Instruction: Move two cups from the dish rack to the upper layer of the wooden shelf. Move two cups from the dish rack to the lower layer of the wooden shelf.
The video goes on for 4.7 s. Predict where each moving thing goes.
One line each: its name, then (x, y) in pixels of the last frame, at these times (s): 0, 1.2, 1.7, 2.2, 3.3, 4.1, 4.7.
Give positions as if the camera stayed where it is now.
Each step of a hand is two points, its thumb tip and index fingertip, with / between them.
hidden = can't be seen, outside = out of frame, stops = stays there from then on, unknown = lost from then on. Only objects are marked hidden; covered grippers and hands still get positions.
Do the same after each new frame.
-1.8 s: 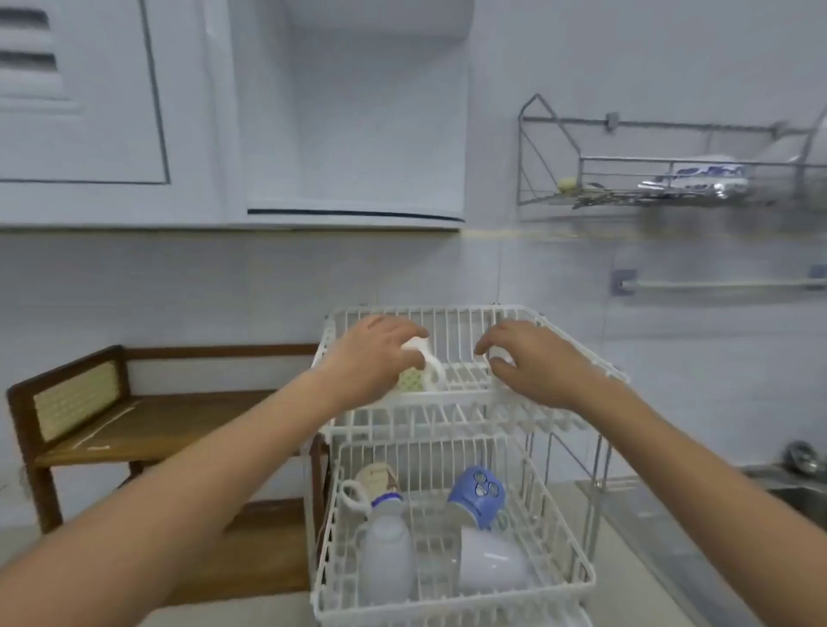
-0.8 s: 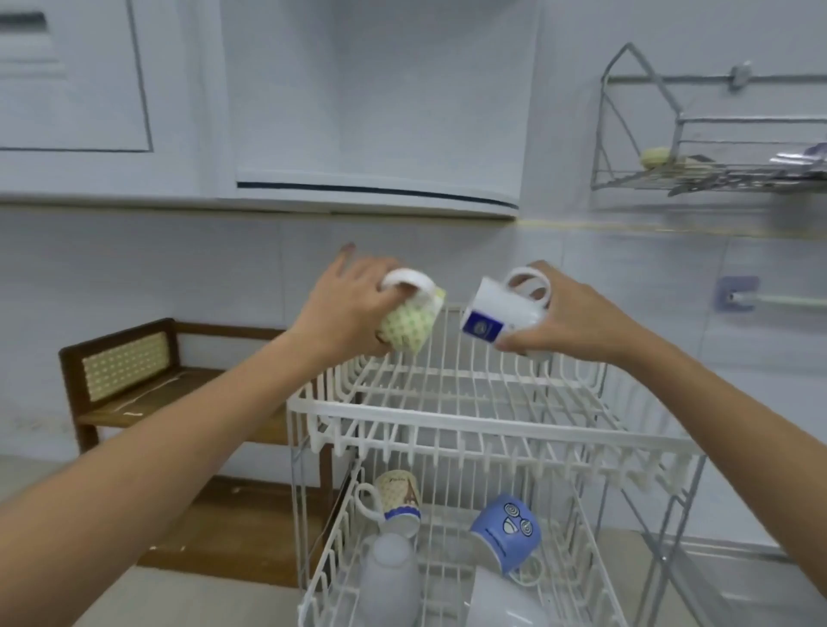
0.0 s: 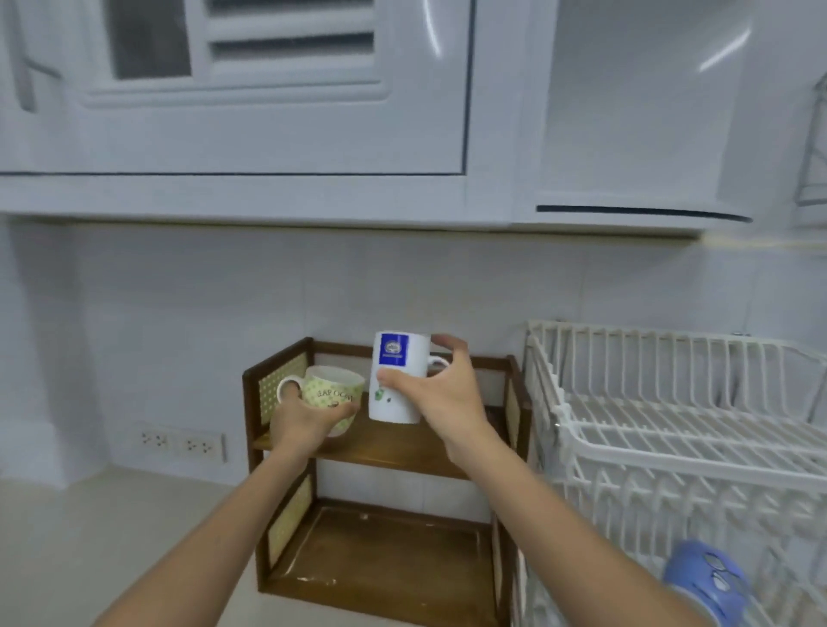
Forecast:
tall white mug with blue label: (398, 376) (394, 400) stops
white mug with yellow logo: outside outside outside (586, 621) (319, 607) (327, 520) (323, 529)
white mug with yellow logo: outside outside outside outside outside (389, 535) (394, 531)
left hand: (357, 403)/(307, 386) (374, 460)/(362, 426) outside (582, 624)/outside (352, 621)/(304, 558) (353, 535)/(306, 502) (383, 618)/(371, 567)
right hand: (377, 376)/(429, 336) (394, 479)/(422, 420) outside outside/(706, 615) outside/(423, 606) (371, 547)/(405, 500) outside/(444, 572)

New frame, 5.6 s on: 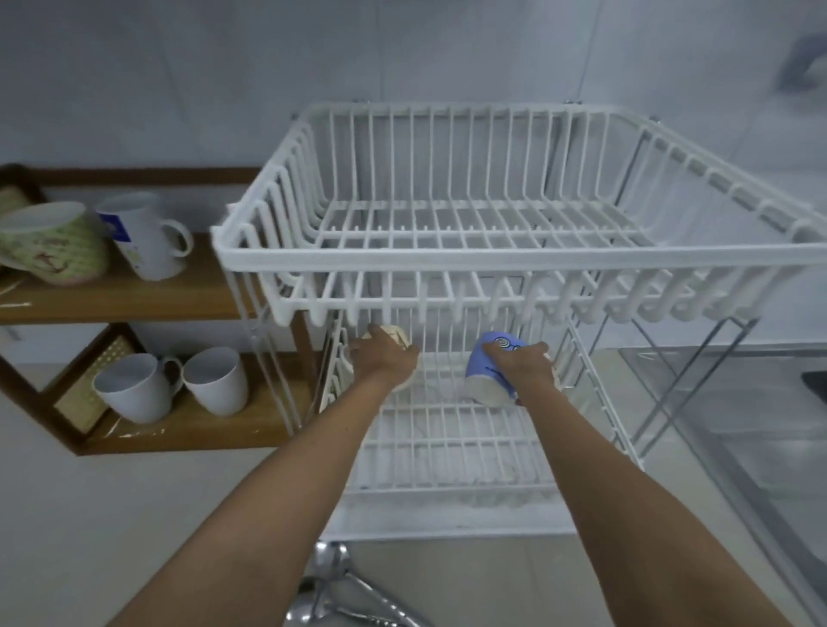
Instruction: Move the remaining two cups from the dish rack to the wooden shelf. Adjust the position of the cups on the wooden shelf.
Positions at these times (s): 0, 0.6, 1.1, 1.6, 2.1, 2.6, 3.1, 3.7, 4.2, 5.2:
green checked anchor mug: (54, 243) (54, 243) (54, 243) (54, 243) (54, 243) (54, 243) (54, 243) (54, 243) (54, 243) (36, 243)
tall white mug with blue label: (141, 237) (141, 237) (141, 237) (141, 237) (141, 237) (141, 237) (141, 237) (141, 237) (141, 237) (148, 253)
cream Eiffel Tower mug: (392, 346) (399, 362) (300, 578) (139, 464) (190, 414) (221, 404) (275, 390) (283, 384) (195, 381) (195, 381)
blue cartoon face mug: (495, 366) (491, 368) (462, 469) (45, 506) (182, 233) (155, 241) stops
left hand: (415, 346)/(366, 327) (425, 369)/(374, 338) outside/(282, 497) (166, 485)/(131, 418) (209, 439)/(185, 378) (239, 430)/(219, 369) (287, 419)/(271, 359) (291, 411)/(271, 356) (4, 253)/(23, 238) (73, 241)/(60, 195)
right hand: (487, 342)/(532, 350) (470, 370)/(502, 350) (443, 500)/(475, 404) (54, 562)/(130, 407) (152, 233)/(239, 189) (192, 300)/(234, 251) (235, 507)/(284, 461) (231, 509)/(282, 459) (145, 390)/(129, 373) (67, 218)/(120, 207)

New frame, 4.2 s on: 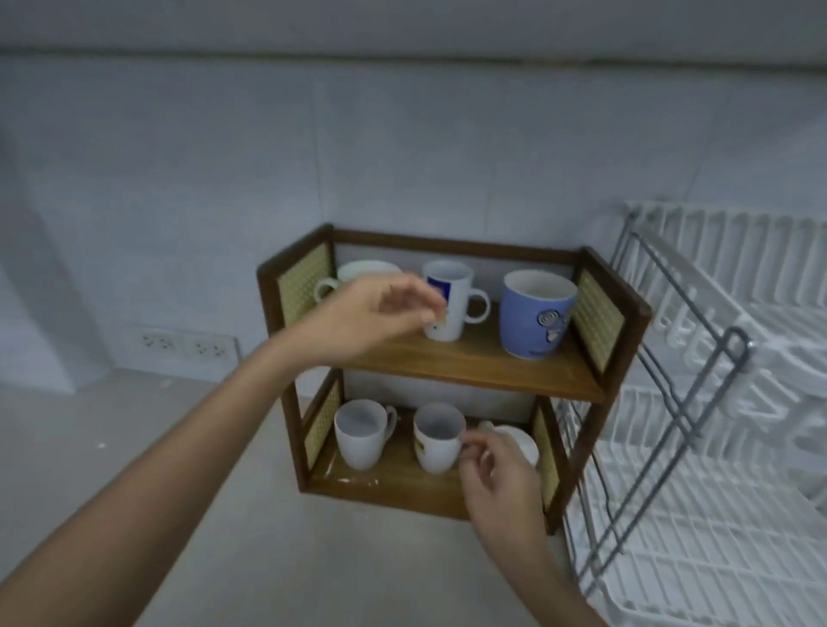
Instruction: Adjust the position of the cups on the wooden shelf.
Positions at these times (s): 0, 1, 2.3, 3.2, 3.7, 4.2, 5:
green checked anchor mug: (366, 274) (372, 300) (365, 296) stops
tall white mug with blue label: (447, 300) (449, 317) (450, 313) (450, 305) stops
left hand: (431, 319)/(446, 307) (390, 299)/(368, 255) (473, 291)/(457, 261) (371, 448)/(405, 419) (388, 433)/(375, 399) (371, 440)/(373, 396) (442, 447)/(427, 393)
right hand: (464, 456)/(457, 437) (417, 284)/(439, 275) (528, 302)/(515, 279) (445, 447)/(441, 442) (428, 455)/(418, 404) (422, 448)/(416, 403) (488, 464)/(517, 424)

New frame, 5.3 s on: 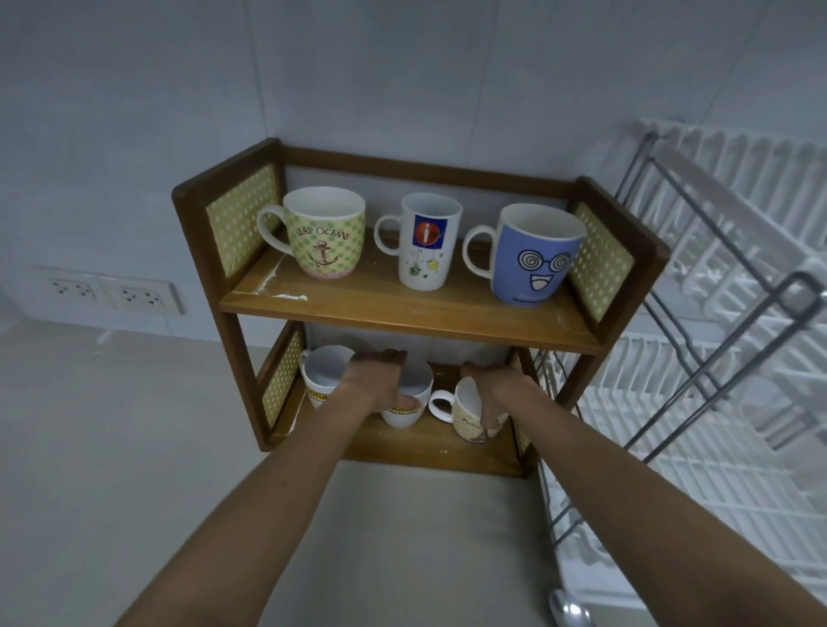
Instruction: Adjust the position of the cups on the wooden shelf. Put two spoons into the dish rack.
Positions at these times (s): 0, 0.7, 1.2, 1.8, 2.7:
metal spoon: (571, 612) (571, 612) (578, 609) (557, 616) (614, 444)
metal spoon: hidden outside outside outside (638, 469)
left hand: (419, 402)/(402, 348) (420, 408)/(404, 350) outside outside (660, 481)/(673, 481)
right hand: (489, 427)/(464, 369) (475, 425)/(466, 364) outside outside (686, 483)/(690, 489)

